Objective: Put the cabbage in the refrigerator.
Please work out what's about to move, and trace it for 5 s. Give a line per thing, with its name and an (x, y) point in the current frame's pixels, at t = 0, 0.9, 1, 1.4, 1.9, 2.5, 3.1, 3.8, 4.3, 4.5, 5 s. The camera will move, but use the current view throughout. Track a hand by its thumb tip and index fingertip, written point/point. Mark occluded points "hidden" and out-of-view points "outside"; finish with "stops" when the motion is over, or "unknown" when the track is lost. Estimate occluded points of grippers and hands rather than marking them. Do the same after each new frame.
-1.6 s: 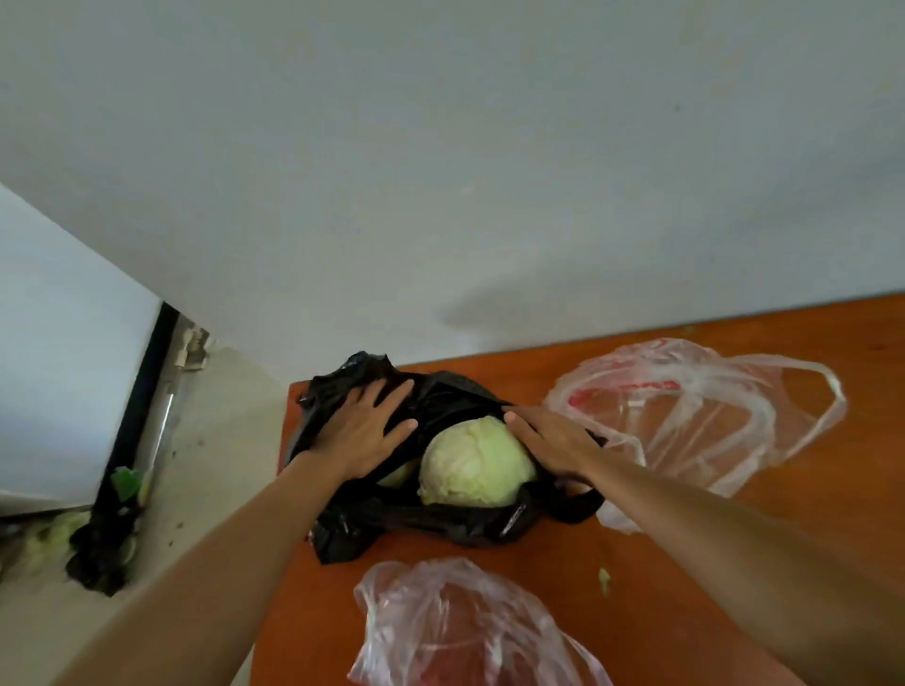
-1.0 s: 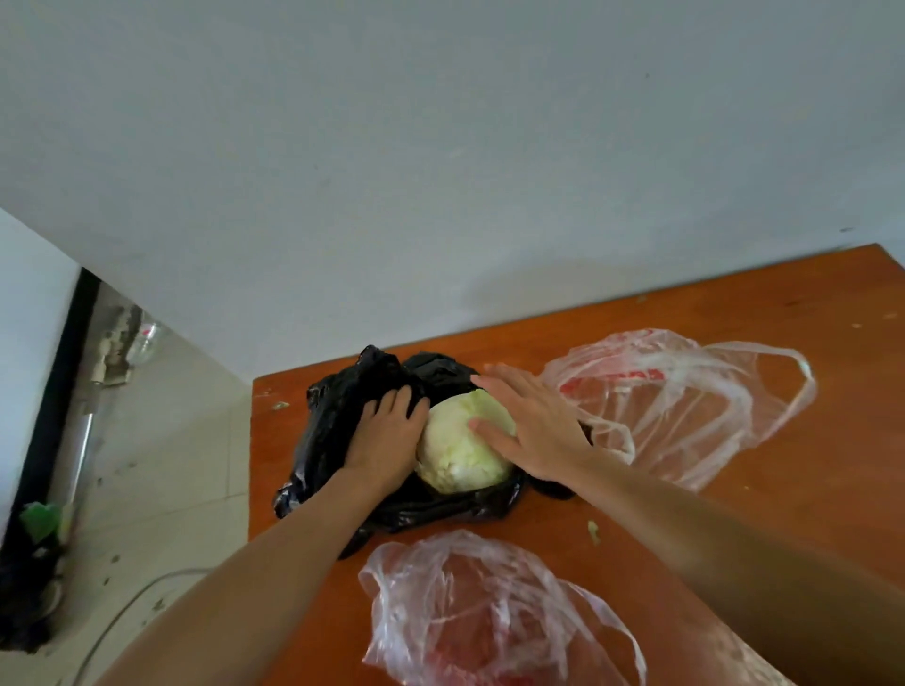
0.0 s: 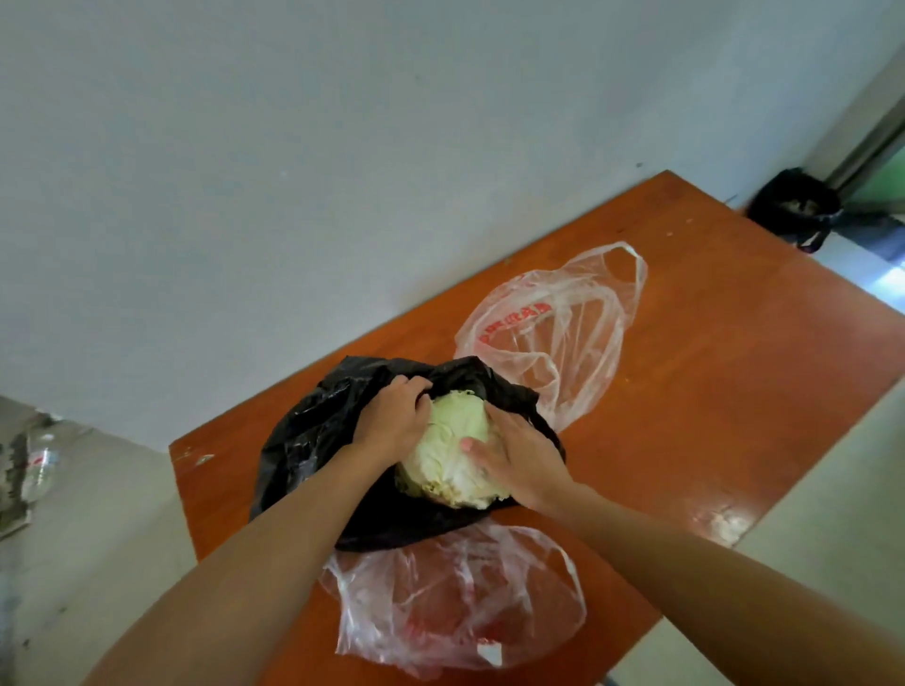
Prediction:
pale green cabbage: (452, 450) (479, 558) (475, 569) (465, 572) (476, 570) outside hidden hidden hidden hidden hidden
black plastic bag: (375, 450) (374, 447) (378, 450) (394, 422) stops
left hand: (428, 387)/(431, 382) (477, 560)/(455, 491) (472, 578)/(451, 508) (466, 530)/(460, 484) (470, 520)/(475, 477) outside unknown
right hand: (464, 441)/(484, 399) (522, 483)/(517, 455) (531, 468)/(522, 441) (506, 533)/(506, 506) (532, 530)/(519, 503) outside unknown

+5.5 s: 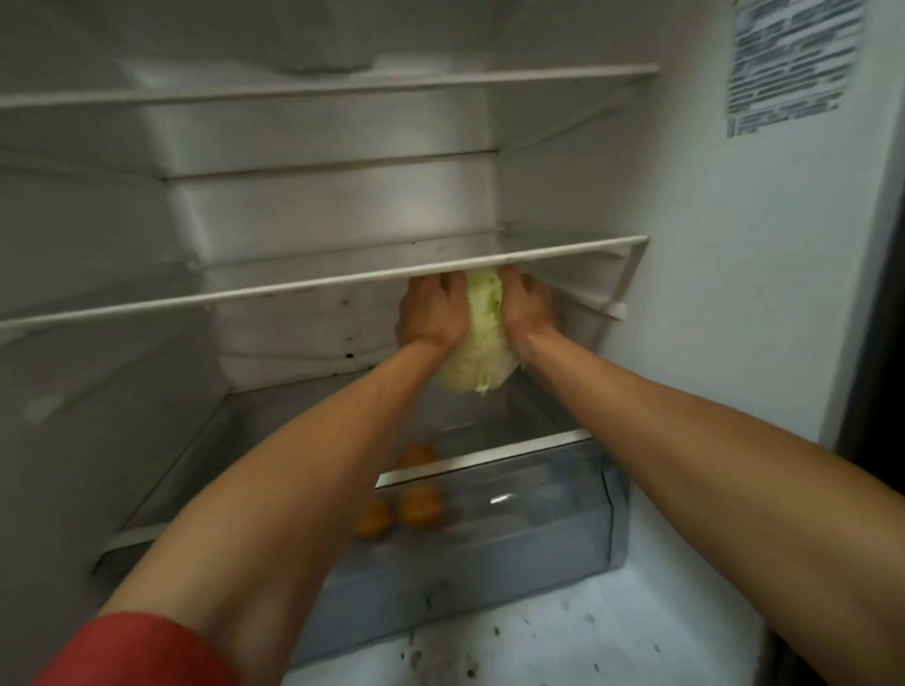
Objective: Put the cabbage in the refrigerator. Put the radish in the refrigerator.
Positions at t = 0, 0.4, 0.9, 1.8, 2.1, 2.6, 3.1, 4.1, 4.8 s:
pale green cabbage: (481, 325) (468, 323) (451, 320) (476, 323) (476, 323) (476, 323) hidden hidden hidden
left hand: (455, 264)/(447, 276) (437, 268)/(431, 280) (418, 304)/(426, 306) (412, 418)/(403, 408) (351, 552)/(345, 536) unknown
right hand: (503, 256)/(489, 281) (490, 258)/(490, 280) (446, 318)/(462, 275) (483, 418)/(499, 383) (448, 526)/(456, 468) unknown

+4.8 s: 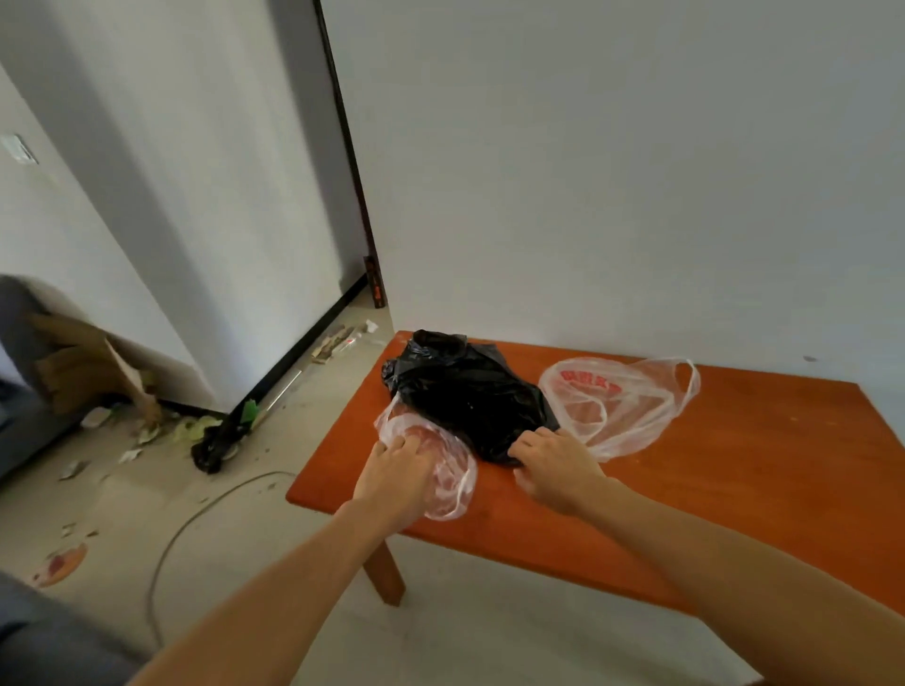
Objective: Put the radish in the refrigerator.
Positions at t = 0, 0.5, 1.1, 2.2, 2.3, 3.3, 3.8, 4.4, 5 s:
long white radish: hidden hidden (426, 318) (426, 318) (426, 318) (433, 321) (451, 265) (730, 472) hidden
black plastic bag: (467, 396) (467, 396) (464, 389) (452, 418) (451, 414) (432, 396) (440, 364) (440, 364) hidden
left hand: (433, 471)/(433, 448) (444, 384)/(446, 377) (418, 367)/(424, 340) (414, 383)/(424, 362) (406, 384)/(423, 361) (388, 387)/(404, 367) (422, 348)/(430, 342) (608, 438)/(629, 434) outside
right hand: (516, 465)/(511, 450) (475, 378)/(477, 376) (453, 362)/(451, 340) (500, 395)/(492, 391) (500, 380)/(494, 377) (440, 366)/(460, 347) (460, 299)/(477, 269) (712, 509)/(777, 452) unknown

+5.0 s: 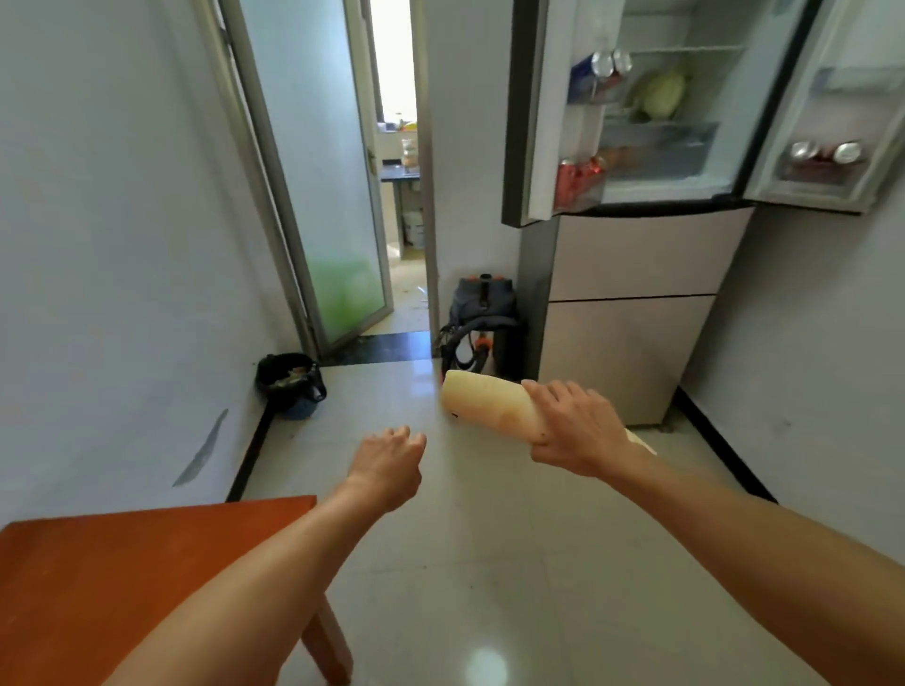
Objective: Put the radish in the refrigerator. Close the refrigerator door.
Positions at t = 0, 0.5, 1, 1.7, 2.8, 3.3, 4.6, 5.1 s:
long white radish: (537, 416) (687, 305) (726, 207) (699, 104) (606, 100) stops
left hand: (411, 461)/(413, 449) (586, 329)/(589, 319) (639, 232)/(636, 229) (637, 133)/(632, 124) (593, 123)/(586, 129) (592, 123)/(586, 131) (557, 221)/(550, 225) (557, 152)/(532, 142)
right hand: (531, 448)/(526, 383) (672, 343)/(680, 298) (708, 242)/(719, 204) (679, 125)/(689, 98) (583, 101)/(585, 99) (606, 94)/(607, 97) (591, 173)/(585, 176) (617, 172)/(608, 177)

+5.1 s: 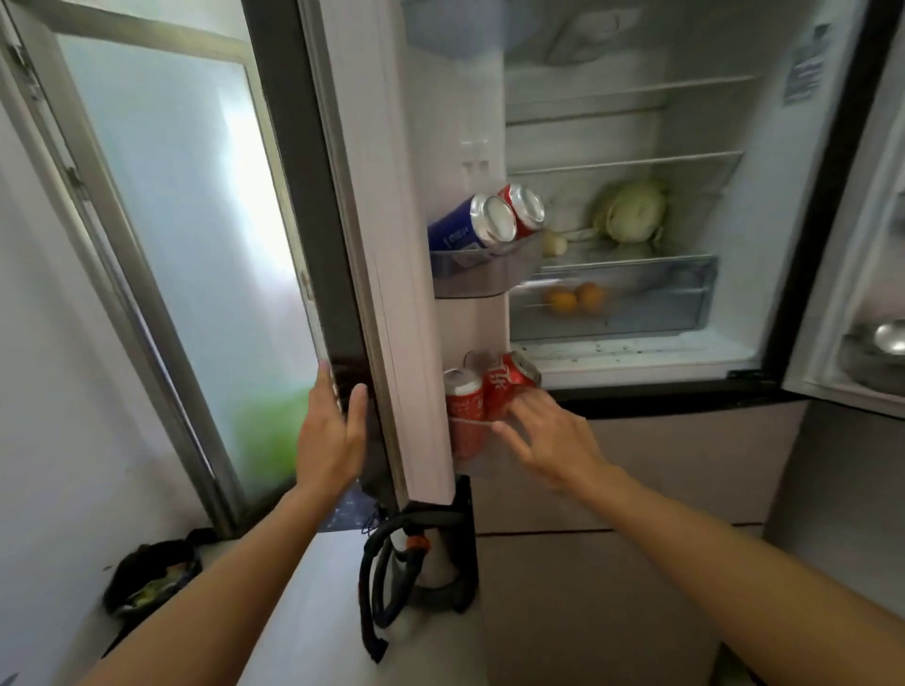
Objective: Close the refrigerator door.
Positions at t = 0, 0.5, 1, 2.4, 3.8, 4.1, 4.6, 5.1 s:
left refrigerator door with torn white paper: (403, 233) (512, 229) (531, 207) (520, 197) (526, 186) stops
right refrigerator door with cream paper: (863, 240) (863, 240) (863, 240) (863, 240) outside outside (798, 178) (752, 192)
left hand: (363, 386)/(325, 359) (523, 407)/(494, 366) (609, 377)/(593, 343) (563, 305)/(566, 269) outside/(902, 208) (798, 234)/(789, 195) (694, 234)/(668, 204) (662, 261)/(656, 222)
right hand: (497, 422)/(499, 407) (612, 407)/(604, 378) (672, 352)/(675, 323) (638, 320)/(637, 276) outside outside (739, 311)/(751, 261) (672, 322)/(682, 271)

